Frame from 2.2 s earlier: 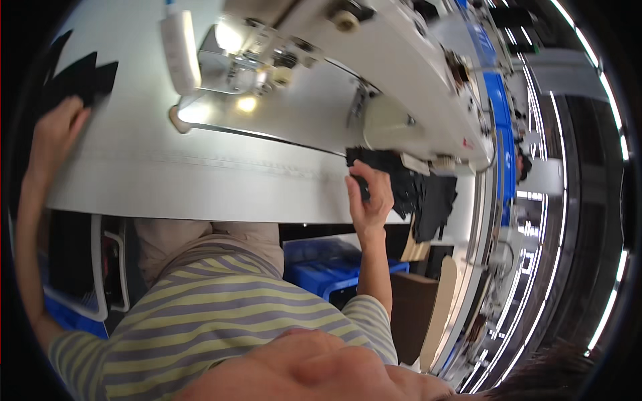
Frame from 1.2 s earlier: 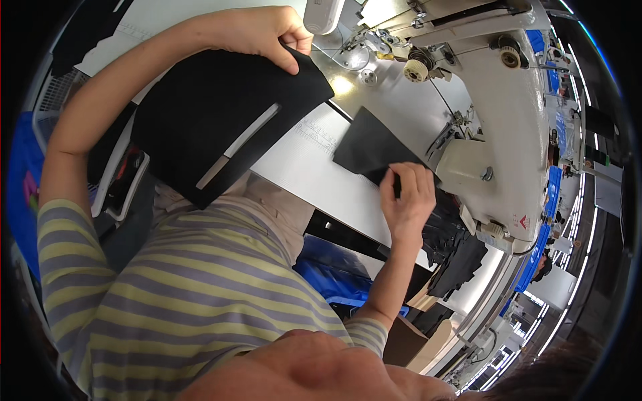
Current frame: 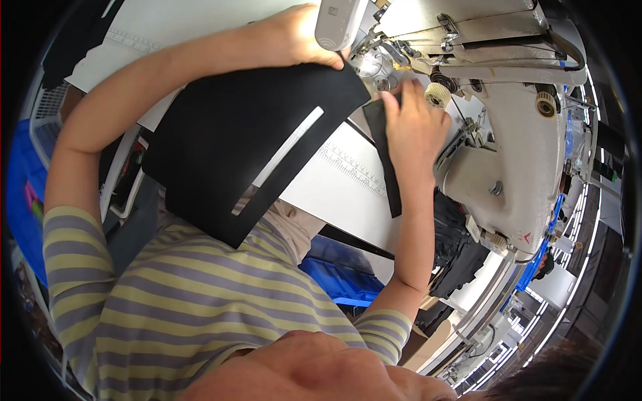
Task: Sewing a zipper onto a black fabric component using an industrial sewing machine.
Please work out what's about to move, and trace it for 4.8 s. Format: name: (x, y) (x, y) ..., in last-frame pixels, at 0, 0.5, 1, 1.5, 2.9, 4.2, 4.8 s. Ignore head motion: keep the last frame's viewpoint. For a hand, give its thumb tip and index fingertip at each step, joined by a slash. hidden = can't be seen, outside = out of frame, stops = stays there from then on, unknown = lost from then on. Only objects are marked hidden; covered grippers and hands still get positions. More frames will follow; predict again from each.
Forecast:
large black fabric panel with slot: (241, 140) (264, 117) (269, 115) (261, 144) stops
small black rectangular fabric piece: (386, 150) (393, 156) (396, 151) (376, 181) (382, 177) (362, 166) (367, 167)
left hand: (331, 67)/(333, 59) (333, 48)/(339, 39) (322, 45)/(332, 32) (317, 163)/(350, 146) (343, 136)/(350, 141) (346, 113)/(383, 105) (351, 139)/(376, 123)
right hand: (381, 97)/(399, 86) (372, 98)/(397, 73) (398, 111)/(409, 100) (352, 234)/(377, 217) (375, 205)/(399, 189) (450, 246)/(455, 242) (458, 261)/(463, 253)

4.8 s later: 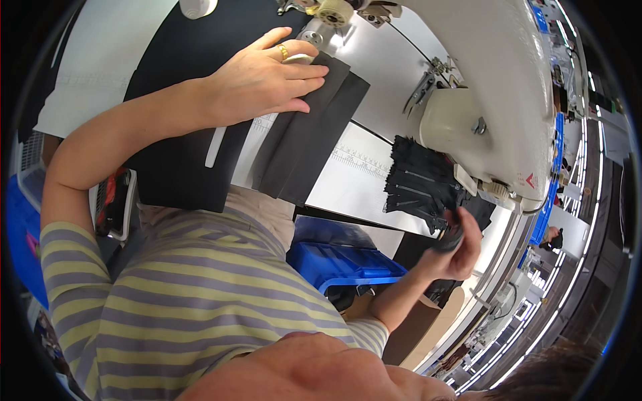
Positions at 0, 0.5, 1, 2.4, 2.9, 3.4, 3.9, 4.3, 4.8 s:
small black rectangular fabric piece: (311, 130) (325, 122) (325, 122) (325, 122) (325, 122) (325, 122) (325, 124) (326, 126) (312, 150)
black zipper: (449, 236) (281, 133) (281, 134) (287, 123) (289, 119) (298, 126) (300, 124) (300, 125) (296, 129)
left hand: (295, 107)/(317, 82) (289, 91)/(311, 82) (288, 99)/(308, 91) (298, 81)/(311, 76) (307, 84)/(317, 73) (298, 83)/(305, 79) (299, 82)/(310, 78) (289, 106)/(315, 76) (281, 118)/(312, 81)
right hand: (450, 220)/(455, 210) (321, 112)/(315, 96) (324, 108)/(328, 86) (266, 185)/(254, 165) (260, 176)/(245, 159) (295, 187)/(288, 176) (278, 185)/(276, 177) (275, 192)/(272, 178) (316, 116)/(327, 86)

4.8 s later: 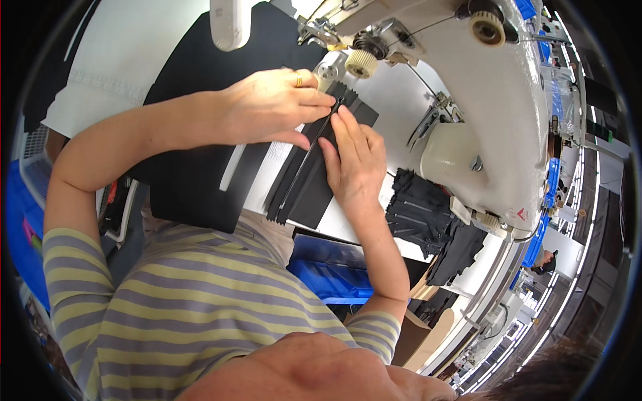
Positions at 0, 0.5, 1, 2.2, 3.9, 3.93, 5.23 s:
large black fabric panel with slot: (221, 85) (221, 85) (217, 110) (215, 85) (211, 117) (211, 119) (222, 135)
small black rectangular fabric piece: (319, 175) (314, 173) (317, 177) (315, 180) (285, 175) stops
black zipper: (306, 155) (303, 155) (306, 158) (300, 158) (268, 133) stops
left hand: (292, 143)/(325, 110) (297, 137)/(324, 108) (195, 206)/(213, 182) (288, 121)/(307, 108) (195, 201)/(213, 191) (196, 201)/(213, 191) (250, 98)/(268, 77)
right hand: (325, 143)/(338, 116) (323, 142)/(335, 113) (323, 140)/(334, 114) (317, 143)/(329, 114) (291, 125)/(286, 95) (295, 127)/(288, 97) (295, 128)/(289, 97)

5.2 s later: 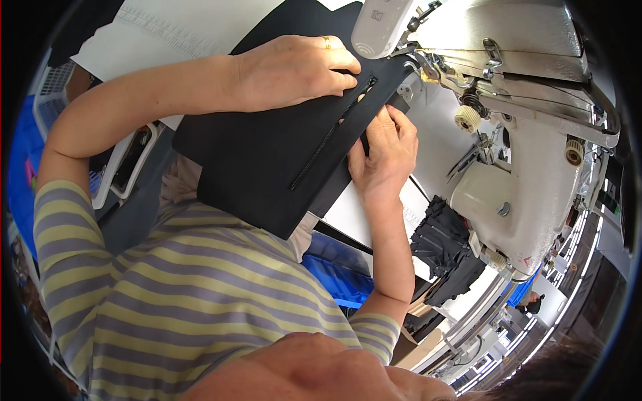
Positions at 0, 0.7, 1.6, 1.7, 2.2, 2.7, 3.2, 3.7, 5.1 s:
small black rectangular fabric piece: (338, 180) (341, 177) (345, 168) (346, 167) (354, 154) stops
left hand: (324, 94)/(347, 79) (333, 98)/(356, 85) (330, 112)/(356, 89) (330, 111)/(357, 88) (332, 112)/(359, 90) stops
right hand: (355, 135)/(362, 105) (353, 126)/(360, 103) (353, 117)/(377, 85) (351, 117)/(375, 86) (386, 86)/(387, 72) (382, 90)/(379, 77) (368, 77)/(367, 69) (407, 113)/(408, 110) (362, 115)/(380, 90)

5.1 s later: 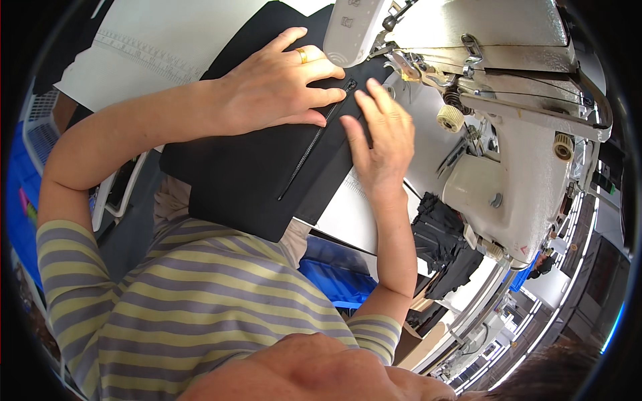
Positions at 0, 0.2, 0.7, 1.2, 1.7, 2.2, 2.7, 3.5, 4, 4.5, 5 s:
large black fabric panel with slot: (268, 134) (265, 133) (276, 118) (278, 114) (280, 116) (281, 113) (282, 113) (282, 112) (287, 112) stops
small black rectangular fabric piece: (334, 168) (329, 175) (341, 164) (345, 156) (363, 136) (362, 135) (362, 138) (362, 140) (358, 148) (350, 151) (352, 150)
black zipper: (313, 142) (311, 142) (323, 127) (324, 124) (326, 124) (330, 120) stops
left hand: (316, 123)/(339, 95) (313, 121)/(337, 93) (328, 109)/(350, 83) (326, 108)/(350, 80) (330, 108)/(353, 79) (336, 104)/(355, 75) (332, 101)/(358, 75) (334, 102)/(355, 75) (341, 68)/(352, 59) (335, 103)/(358, 75) (336, 101)/(360, 73)
right hand: (344, 118)/(360, 93) (334, 122)/(351, 92) (346, 105)/(366, 80) (353, 107)/(366, 84) (517, 247)/(535, 238) (536, 255)/(531, 248) (534, 263)/(530, 253) (529, 265)/(529, 257) (360, 96)/(398, 60) (349, 91)/(383, 59) (353, 88)/(387, 56)

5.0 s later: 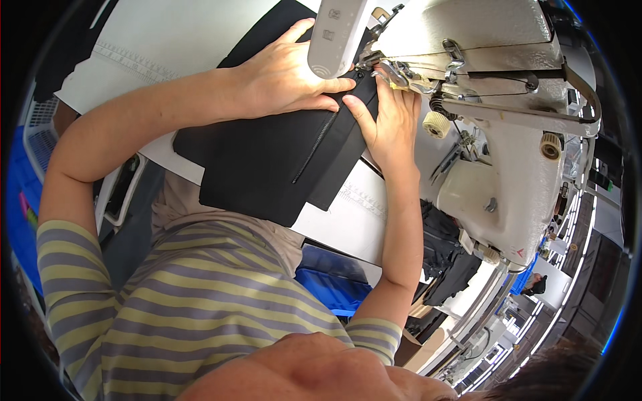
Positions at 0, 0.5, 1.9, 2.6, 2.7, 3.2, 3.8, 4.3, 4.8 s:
large black fabric panel with slot: (281, 121) (281, 122) (281, 117) (283, 115) (283, 114) (285, 113) (288, 100) (354, 142) (362, 149)
small black rectangular fabric piece: (344, 160) (341, 161) (343, 158) (346, 153) (346, 153) (349, 152) (344, 150) (330, 151) (323, 169)
black zipper: (326, 129) (325, 130) (328, 123) (329, 120) (329, 119) (334, 119) (328, 118) stops
left hand: (328, 112)/(351, 84) (326, 111)/(347, 85) (328, 103)/(351, 80) (332, 101)/(353, 79) (331, 101)/(352, 79) (328, 102)/(356, 80) (262, 164)/(299, 146) (321, 122)/(316, 118) (334, 125)/(318, 122)
right hand: (345, 98)/(378, 66) (351, 107)/(361, 84) (356, 102)/(365, 78) (369, 102)/(379, 76) (372, 100)/(379, 74) (376, 110)/(376, 88) (331, 196)/(340, 185) (326, 182)/(329, 162) (340, 177)/(345, 171)

